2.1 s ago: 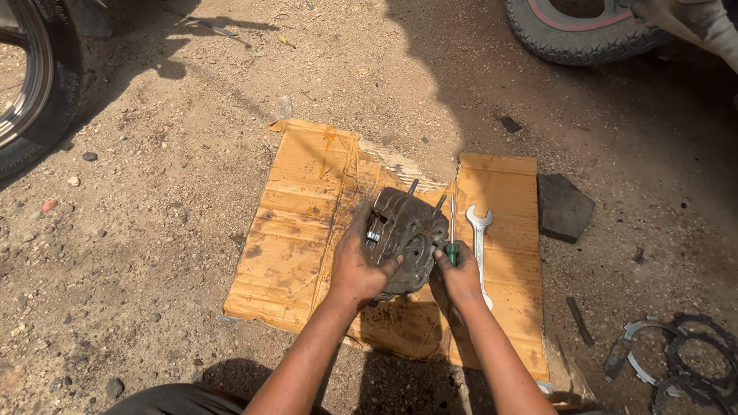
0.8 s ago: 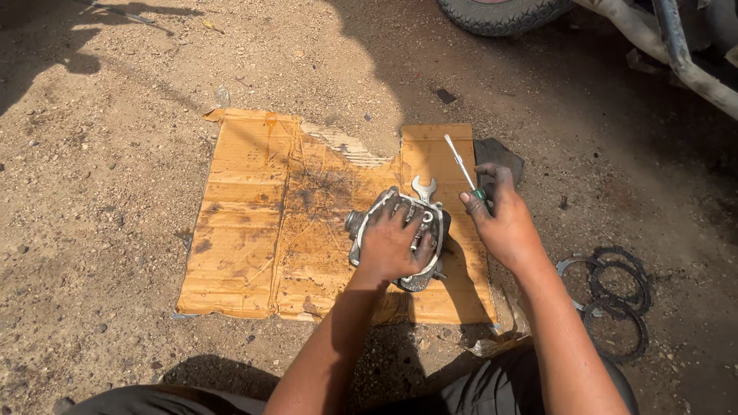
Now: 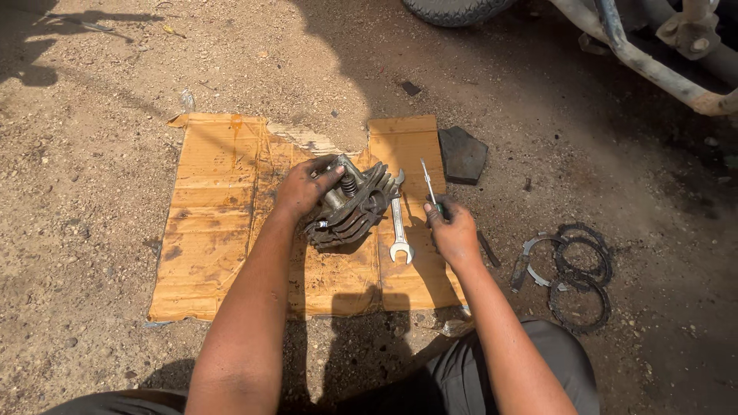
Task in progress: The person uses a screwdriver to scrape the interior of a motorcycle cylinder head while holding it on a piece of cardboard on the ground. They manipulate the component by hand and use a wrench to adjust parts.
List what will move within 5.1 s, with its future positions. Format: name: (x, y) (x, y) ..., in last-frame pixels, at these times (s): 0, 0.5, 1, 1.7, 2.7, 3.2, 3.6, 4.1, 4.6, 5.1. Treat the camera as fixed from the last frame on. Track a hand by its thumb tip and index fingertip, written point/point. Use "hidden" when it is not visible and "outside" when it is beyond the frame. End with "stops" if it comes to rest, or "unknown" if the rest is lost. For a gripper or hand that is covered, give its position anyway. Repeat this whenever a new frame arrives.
finned metal motorcycle cylinder head: (348, 204) (308, 190) (304, 189) (367, 182) (373, 172) (370, 174) (367, 174) (373, 178) (366, 173) (364, 176)
green-handled screwdriver: (435, 201) (410, 208) (403, 196) (431, 173) (399, 180) (399, 178) (401, 171) (406, 178) (390, 160) (396, 179)
left hand: (343, 173)/(332, 160) (272, 179)/(291, 180) (231, 175)/(275, 178) (361, 206)/(358, 142) (387, 204)/(365, 161) (379, 212)/(363, 160) (376, 206)/(355, 159) (380, 206)/(356, 157) (377, 204)/(359, 155) (365, 190)/(326, 154)
right hand: (427, 206)/(430, 200) (401, 210)/(406, 198) (394, 204)/(402, 190) (422, 190)/(429, 166) (407, 199)/(402, 178) (408, 189)/(392, 176) (403, 178)/(393, 165) (410, 189)/(412, 183) (390, 163)/(389, 158) (399, 207)/(396, 172)

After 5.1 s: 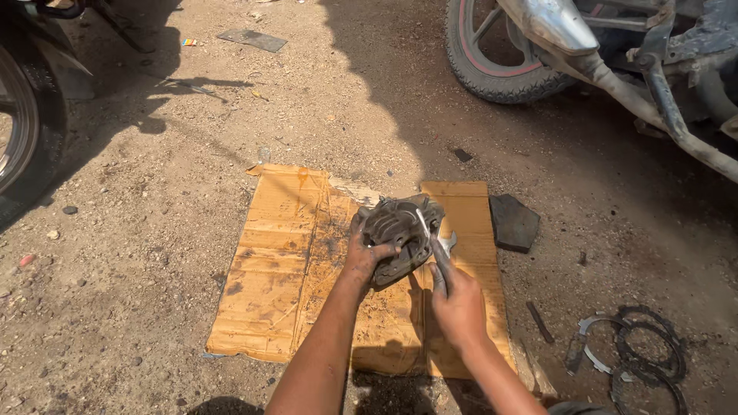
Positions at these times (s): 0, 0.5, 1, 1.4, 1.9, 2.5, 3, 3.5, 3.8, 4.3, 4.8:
finned metal motorcycle cylinder head: (398, 237) (363, 235) (399, 242) (413, 252) (417, 252) (413, 254) (418, 255) (417, 254) (416, 254) (427, 256) (424, 255)
green-handled screwdriver: (432, 246) (422, 244) (420, 253) (441, 269) (439, 271) (447, 260) (446, 253) (449, 261) (446, 259) (443, 264) (451, 239)
left hand: (398, 251)/(364, 212) (356, 254)/(343, 231) (393, 275)/(385, 227) (402, 288)/(405, 237) (405, 287)/(407, 235) (404, 285)/(407, 233) (409, 286)/(411, 233) (408, 290)/(414, 238) (408, 290)/(412, 238) (415, 287)/(421, 233) (412, 283)/(415, 232)
right hand: (432, 272)/(433, 239) (428, 267)/(430, 248) (428, 268)/(426, 253) (446, 280)/(439, 264) (449, 297)/(445, 278) (451, 269)/(442, 257) (453, 261)/(437, 248) (457, 274)/(448, 259) (465, 276)/(455, 263) (455, 289)/(443, 261) (450, 249)/(440, 240)

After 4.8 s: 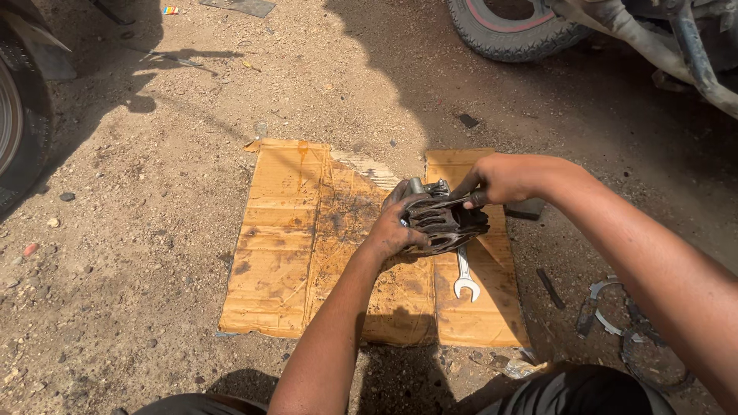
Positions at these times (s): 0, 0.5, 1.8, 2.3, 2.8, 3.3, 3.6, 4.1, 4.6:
finned metal motorcycle cylinder head: (439, 219) (439, 216) (440, 216) (447, 213) (436, 212) (446, 217) (451, 214) (437, 205) (431, 202)
green-handled screwdriver: (466, 199) (471, 211) (472, 211) (462, 219) (464, 213) (474, 259) (465, 258) (447, 233) (446, 239)
left hand: (429, 248)/(428, 196) (427, 253)/(430, 197) (434, 248)/(429, 194) (434, 247)/(431, 193) (439, 252)/(432, 206) (448, 252)/(448, 213) (464, 249)/(446, 208) (440, 244)/(420, 196) (440, 238)/(413, 196)
right hand: (466, 210)/(455, 202) (473, 221)/(462, 174) (495, 217)/(490, 219) (478, 245)/(471, 225) (500, 220)/(499, 225) (478, 269)/(477, 260) (460, 268)/(473, 241) (443, 246)/(449, 228) (448, 247)/(448, 226)

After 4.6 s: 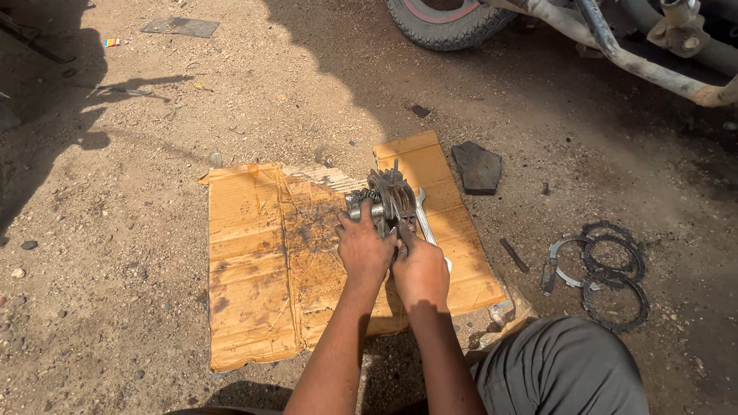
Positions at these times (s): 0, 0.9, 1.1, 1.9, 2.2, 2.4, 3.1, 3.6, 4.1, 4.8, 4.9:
finned metal motorcycle cylinder head: (385, 203) (380, 210) (376, 217) (368, 235) (366, 231) (366, 229) (363, 223) (363, 222) (369, 219) (368, 221) (361, 221)
green-handled screwdriver: (400, 236) (389, 233) (374, 229) (425, 231) (420, 226) (413, 233) (410, 233) (395, 230) (405, 220) (408, 230) (409, 233)
left hand: (399, 235)/(367, 200) (386, 250)/(359, 203) (374, 257)/(347, 214) (367, 261)/(342, 232) (352, 247)/(349, 223) (355, 247)/(344, 226) (350, 239)/(342, 219) (353, 236)/(345, 218) (356, 233)/(352, 214) (352, 232)/(348, 216) (346, 235)/(343, 218)
right hand: (402, 244)/(401, 224) (393, 245)/(389, 229) (370, 261)/(376, 236) (422, 243)/(426, 224) (416, 238)/(418, 220) (409, 244)/(408, 224) (436, 266)/(415, 233) (416, 260)/(406, 239) (423, 238)/(424, 237) (417, 255)/(411, 226) (425, 263)/(418, 242)

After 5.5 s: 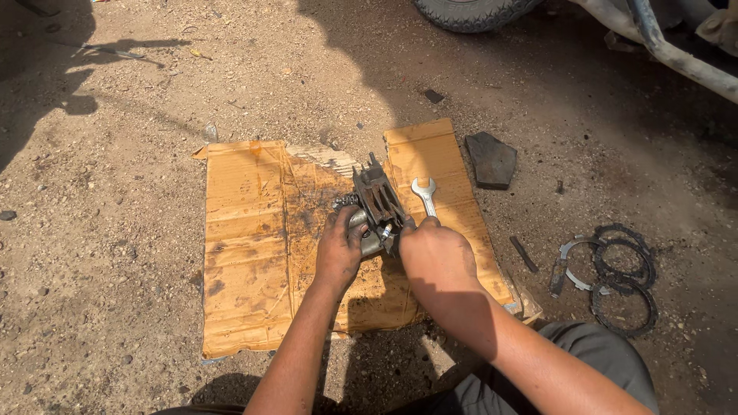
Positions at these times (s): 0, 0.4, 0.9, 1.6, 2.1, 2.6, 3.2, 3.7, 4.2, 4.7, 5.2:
green-handled screwdriver: (406, 225) (422, 216) (426, 247) (393, 244) (417, 248) (419, 239) (385, 235) (430, 240) (391, 252) (436, 266) (423, 253)
left hand: (363, 225)/(358, 207) (360, 226)/(356, 206) (365, 225)/(359, 205) (366, 226)/(362, 205) (367, 220)/(362, 199) (373, 220)/(365, 199) (375, 224)/(372, 199) (376, 222)/(365, 199) (378, 222)/(368, 206) (371, 231)/(360, 214) (368, 233)/(356, 216)
right hand: (426, 251)/(421, 240) (421, 231)/(413, 225) (425, 260)/(419, 228) (385, 257)/(413, 233) (416, 257)/(421, 231) (422, 241)/(415, 214) (385, 219)/(386, 216) (430, 225)/(424, 223) (382, 253)/(401, 240) (436, 267)/(429, 242) (428, 246)/(415, 226)

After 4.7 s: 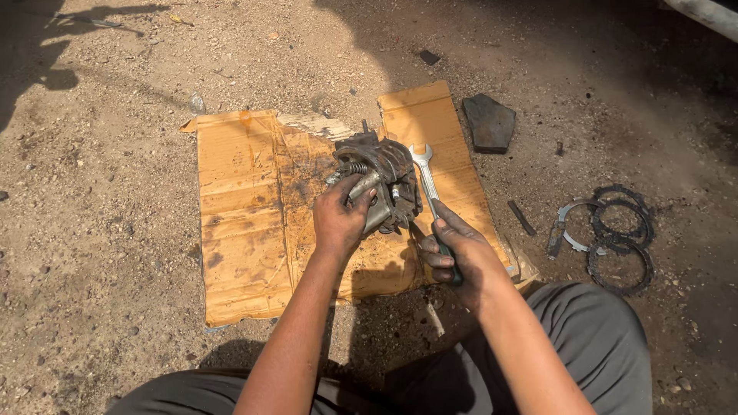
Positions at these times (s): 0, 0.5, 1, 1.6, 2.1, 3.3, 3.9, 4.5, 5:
green-handled screwdriver: (438, 225) (425, 213) (424, 201) (421, 220) (419, 212) (413, 202) (405, 219) (408, 204) (406, 212)
right hand: (439, 225)/(431, 202) (430, 205)/(416, 187) (424, 189)/(419, 189) (420, 220)/(422, 197) (424, 212)/(413, 198) (416, 213)/(411, 197) (400, 234)/(415, 202) (409, 214)/(410, 204) (406, 235)/(414, 218)

